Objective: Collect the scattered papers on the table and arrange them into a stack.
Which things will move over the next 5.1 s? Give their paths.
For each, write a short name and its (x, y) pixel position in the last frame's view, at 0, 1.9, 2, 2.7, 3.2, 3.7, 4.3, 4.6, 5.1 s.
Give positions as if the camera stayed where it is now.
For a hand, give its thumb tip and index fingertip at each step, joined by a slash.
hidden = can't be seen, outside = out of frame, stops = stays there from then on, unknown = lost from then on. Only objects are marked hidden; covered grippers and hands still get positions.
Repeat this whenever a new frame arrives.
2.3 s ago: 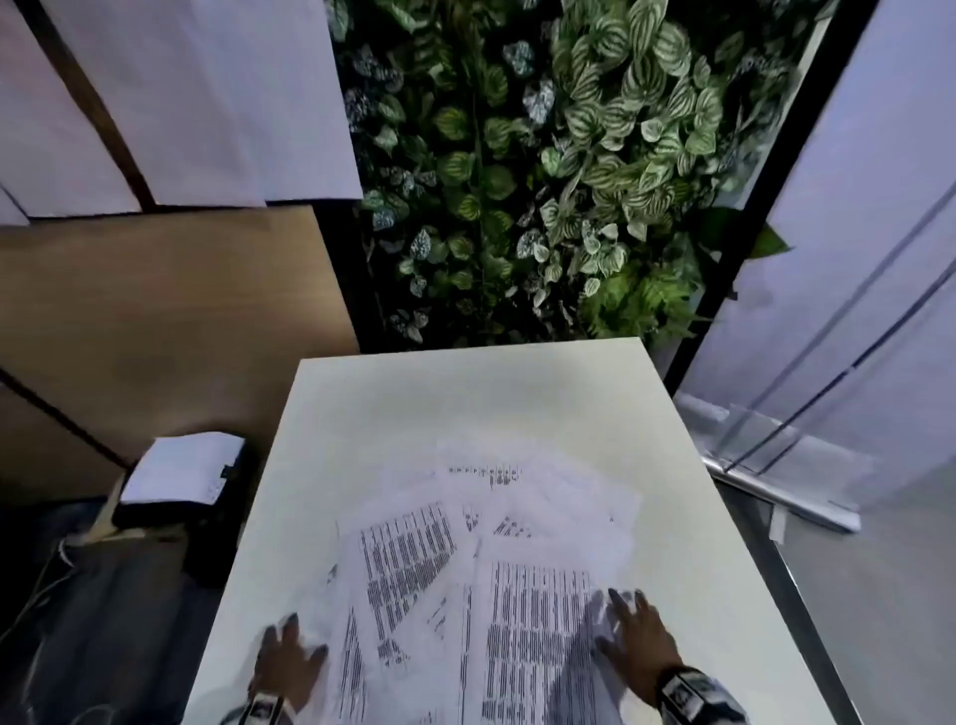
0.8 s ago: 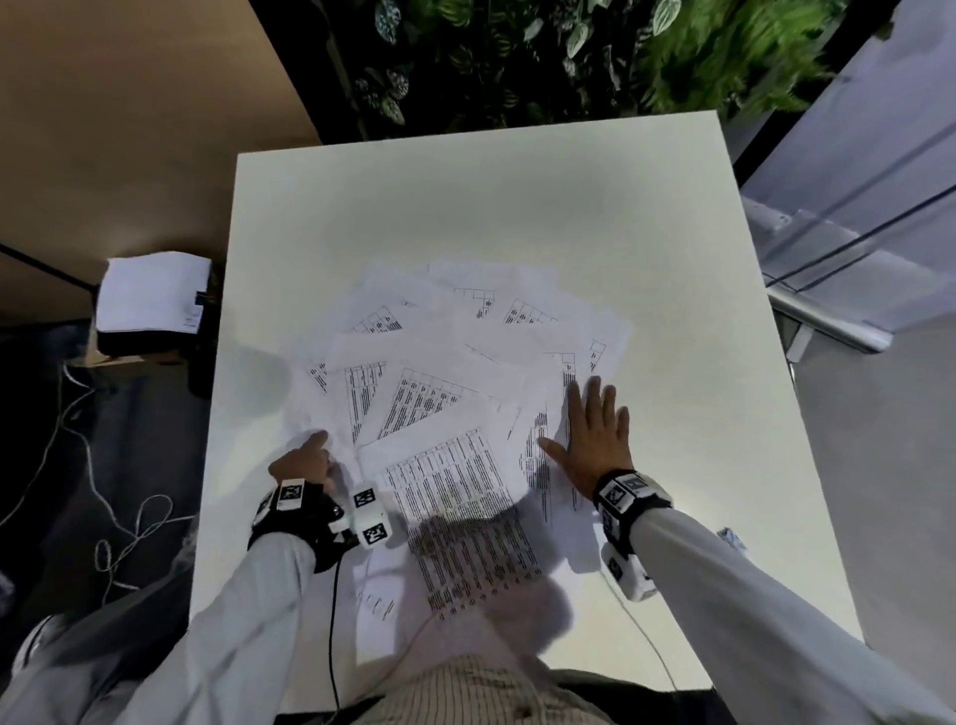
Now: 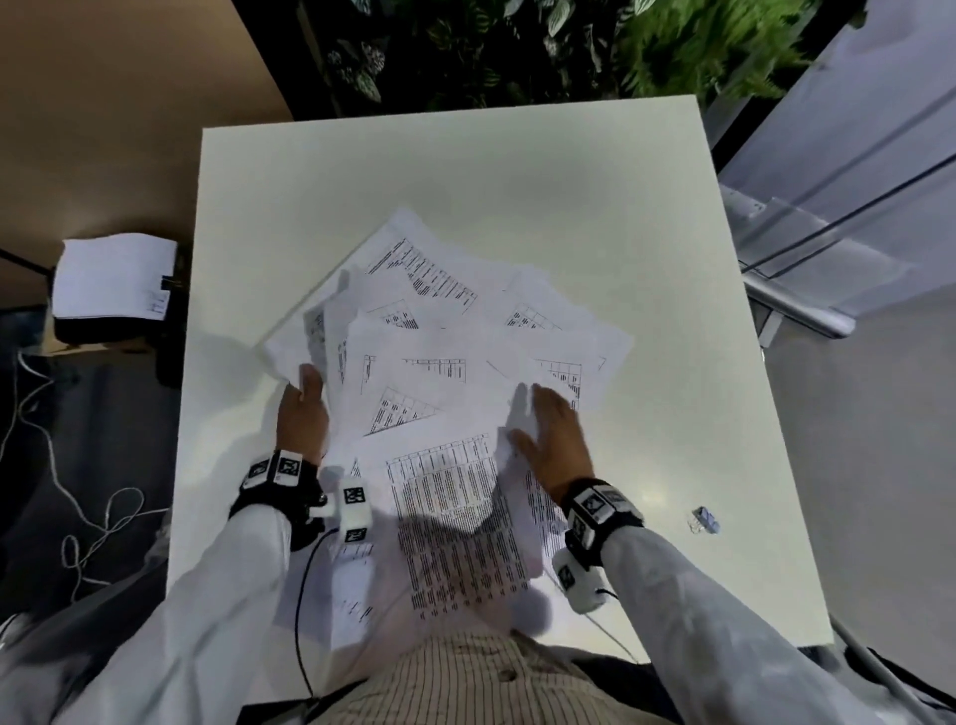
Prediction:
printed white paper sheets: (441, 433) (488, 442) (479, 451) (481, 447) (478, 398) (472, 412) (470, 411) (481, 422) (476, 411)
left hand: (313, 362)/(326, 390) (429, 453)/(413, 435) (432, 464)/(399, 445) (435, 462)/(421, 468) (420, 442)/(404, 400) (415, 422)/(411, 419) (404, 408)/(399, 404) (409, 413)/(393, 397) (367, 383)/(334, 356)
right hand: (512, 431)/(536, 393) (572, 434)/(568, 434) (572, 427)/(562, 448) (529, 484)/(532, 470) (561, 428)/(579, 445) (542, 428)/(555, 420) (554, 406)/(556, 409) (561, 398)/(559, 398) (563, 396)/(575, 377)

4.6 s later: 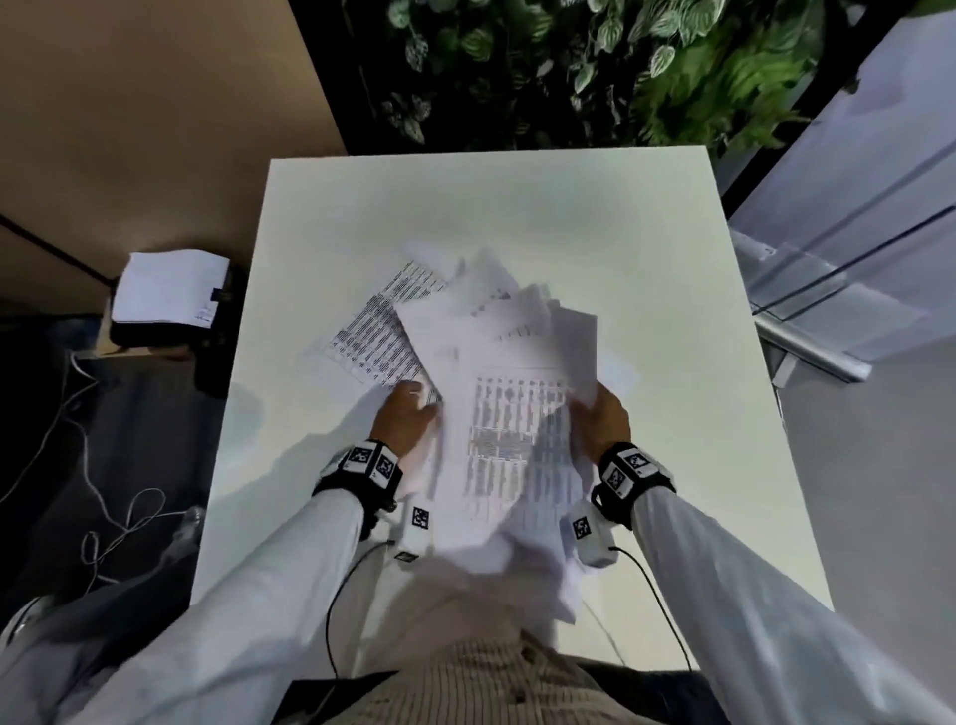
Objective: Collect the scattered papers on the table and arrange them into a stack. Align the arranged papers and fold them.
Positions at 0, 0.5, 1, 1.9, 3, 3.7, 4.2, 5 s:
printed white paper sheets: (500, 419) (496, 412) (484, 406) (469, 400) (434, 408) (483, 331) (486, 373) (485, 509)
left hand: (435, 406)/(420, 393) (398, 380)/(369, 356) (421, 386)/(392, 391) (438, 398)/(398, 417) (407, 423)/(395, 424) (419, 400)/(407, 368) (433, 408)/(416, 424) (432, 411)/(433, 414)
right hand: (576, 400)/(574, 401) (578, 400)/(589, 386) (551, 407)/(555, 399) (522, 410)/(535, 418) (470, 427)/(480, 429) (567, 406)/(581, 376) (585, 421)/(596, 393) (552, 418)/(557, 406)

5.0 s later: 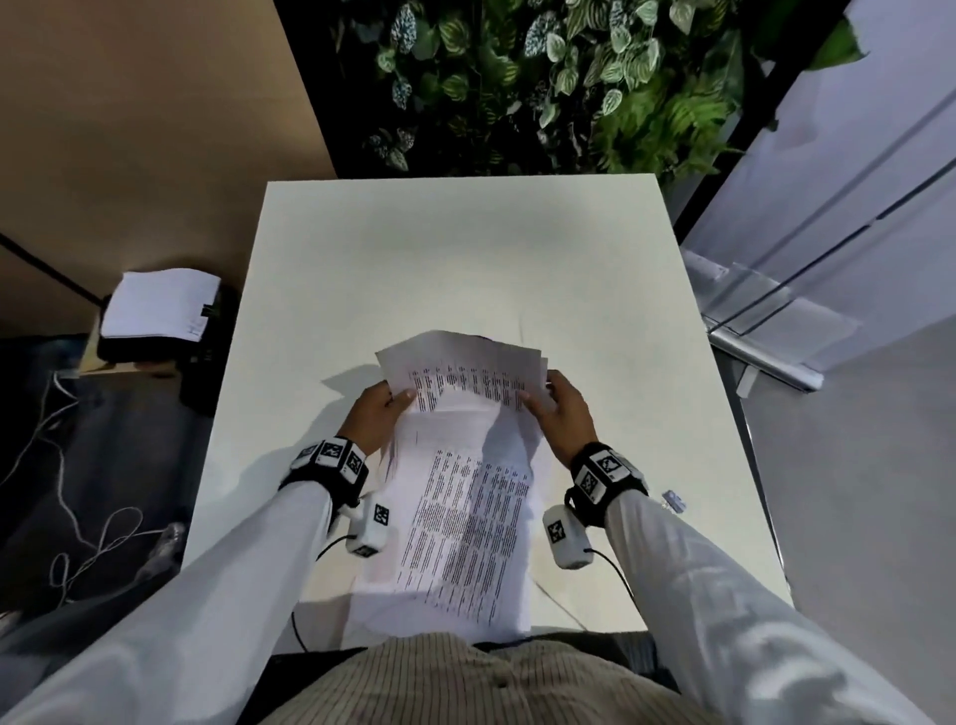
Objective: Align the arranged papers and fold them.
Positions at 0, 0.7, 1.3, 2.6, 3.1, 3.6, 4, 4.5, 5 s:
printed white paper sheets: (463, 478) (450, 402) (470, 373) (459, 370) (462, 352) (463, 435) (492, 421) (448, 454) (424, 517)
left hand: (415, 390)/(416, 396) (412, 411)/(406, 389) (427, 362)/(411, 328) (420, 388)/(404, 350) (420, 387)/(413, 365) (472, 402)/(499, 303) (462, 480)/(479, 326) (407, 421)/(393, 407) (340, 482)/(330, 466)
right hand: (522, 393)/(527, 384) (503, 443)/(507, 442) (526, 370)/(538, 342) (514, 386)/(538, 358) (519, 375)/(532, 350) (534, 419)/(520, 401) (516, 360)/(513, 347) (483, 419)/(473, 398) (526, 510)/(525, 498)

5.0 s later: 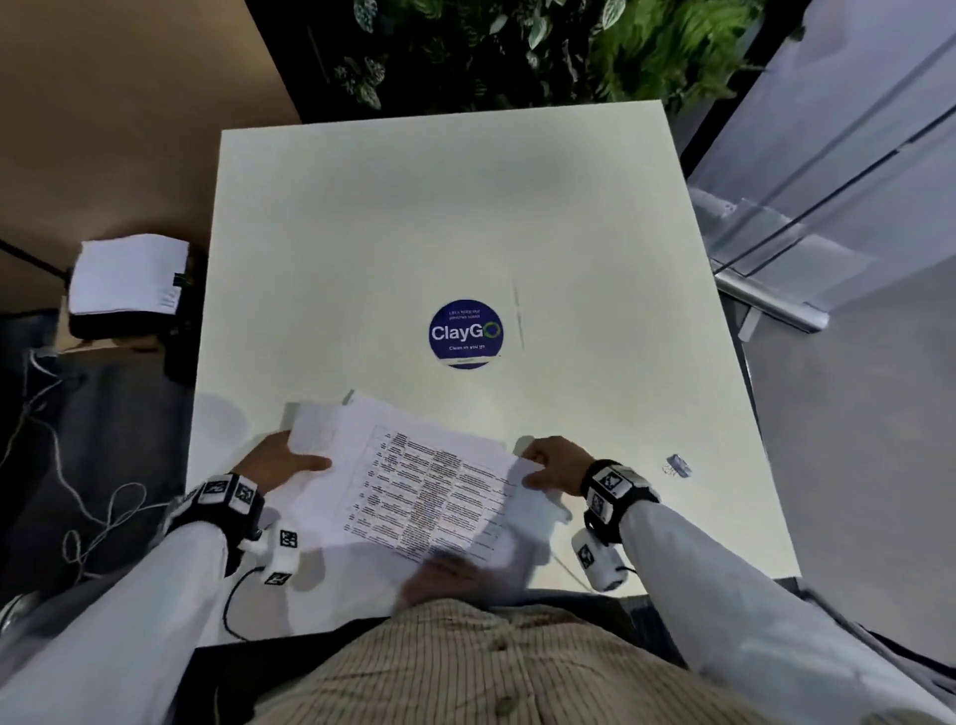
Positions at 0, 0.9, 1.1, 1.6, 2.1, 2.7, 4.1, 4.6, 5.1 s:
printed white paper sheets: (423, 496) (454, 405) (455, 318) (447, 342) (448, 320) (443, 347) (456, 339) (457, 337) (465, 320)
left hand: (332, 467)/(322, 449) (376, 385)/(372, 365) (355, 338)/(350, 312) (336, 326)/(343, 346) (345, 348)/(347, 336) (350, 369)/(351, 352) (384, 312)/(387, 296) (363, 266)/(363, 311) (385, 289)/(380, 276)
right hand: (528, 483)/(527, 469) (541, 379)/(547, 358) (556, 312)/(568, 303) (560, 313)/(552, 336) (545, 319)/(549, 310) (538, 361)/(542, 347) (520, 293)/(525, 287) (540, 262)/(527, 292) (539, 251)/(534, 258)

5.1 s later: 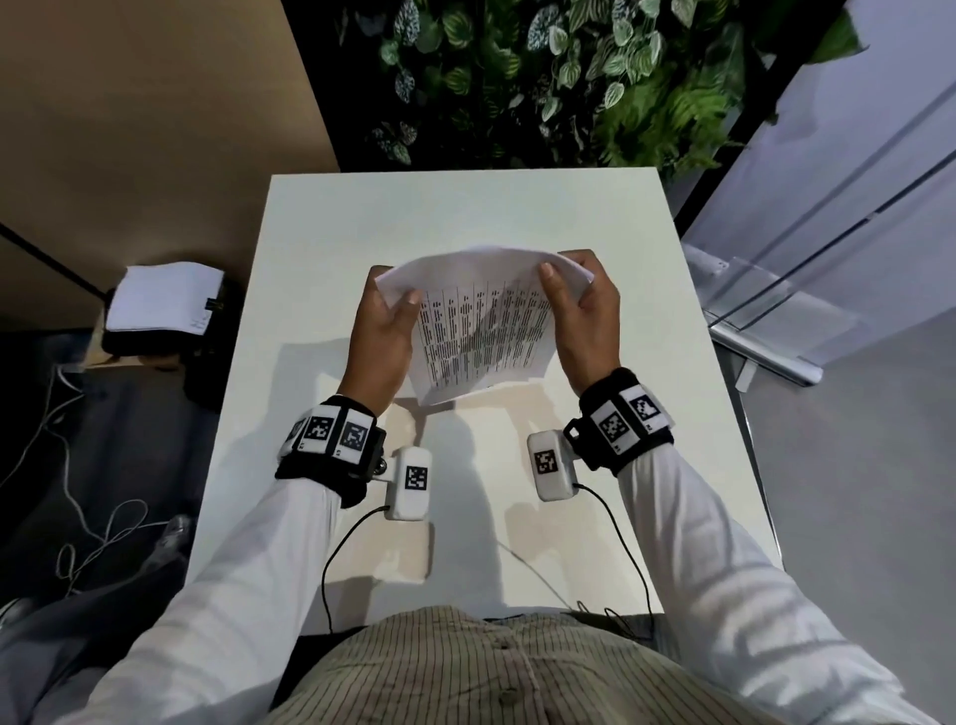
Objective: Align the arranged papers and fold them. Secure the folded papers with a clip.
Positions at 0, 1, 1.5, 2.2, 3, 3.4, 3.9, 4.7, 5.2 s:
printed white paper sheets: (481, 326) (510, 373) (538, 380) (531, 405) (509, 411) (508, 406) (521, 411) (536, 399) (587, 359)
small blue binder clip: hidden hidden (678, 488) (621, 498) (624, 435) (654, 304) (601, 299) (615, 312) (621, 237)
left hand: (415, 296)/(411, 287) (461, 324)/(464, 308) (499, 332)/(502, 318) (498, 357)/(501, 339) (475, 363)/(480, 343) (484, 360)/(489, 344) (503, 359)/(503, 335) (516, 351)/(508, 320) (537, 324)/(549, 299)
right hand: (546, 270)/(542, 277) (604, 387)/(611, 379) (668, 480)/(672, 488) (607, 503)/(611, 491) (618, 431)/(618, 429) (623, 304)/(614, 298) (571, 303)/(576, 291) (579, 315)/(576, 292) (656, 372)/(642, 352)

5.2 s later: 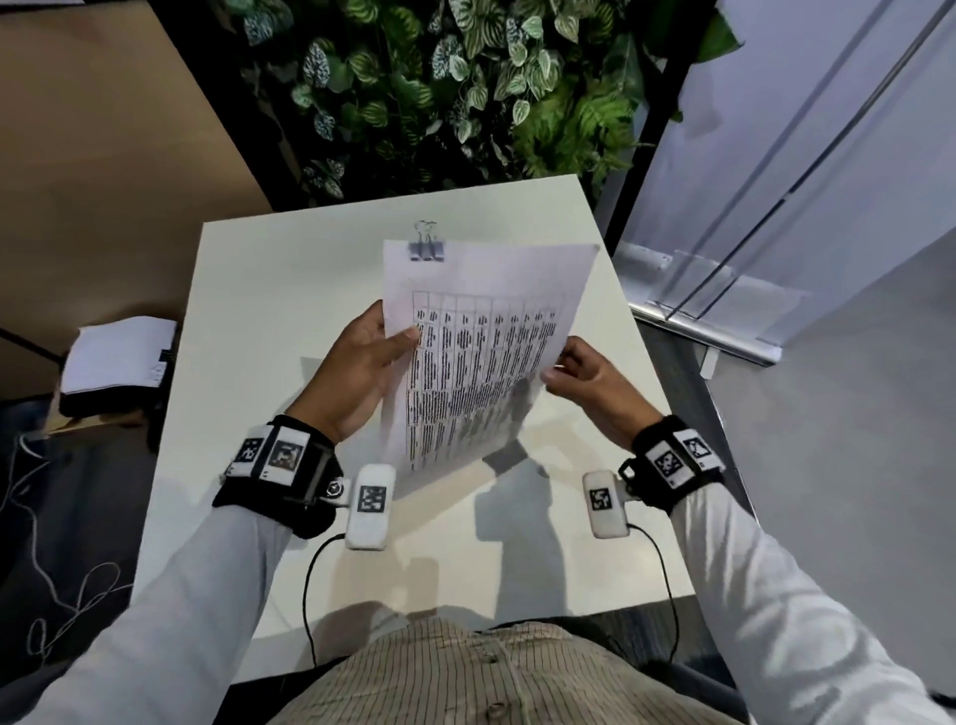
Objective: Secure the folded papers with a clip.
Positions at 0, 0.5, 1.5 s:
printed white paper sheets: (475, 366) (550, 453) (559, 457)
small blue binder clip: (426, 248) (503, 362) (512, 371)
left hand: (416, 338)/(428, 313) (482, 450)/(492, 442) (499, 458)/(498, 452)
right hand: (541, 371)/(538, 353) (597, 432)/(598, 421) (630, 458)/(623, 446)

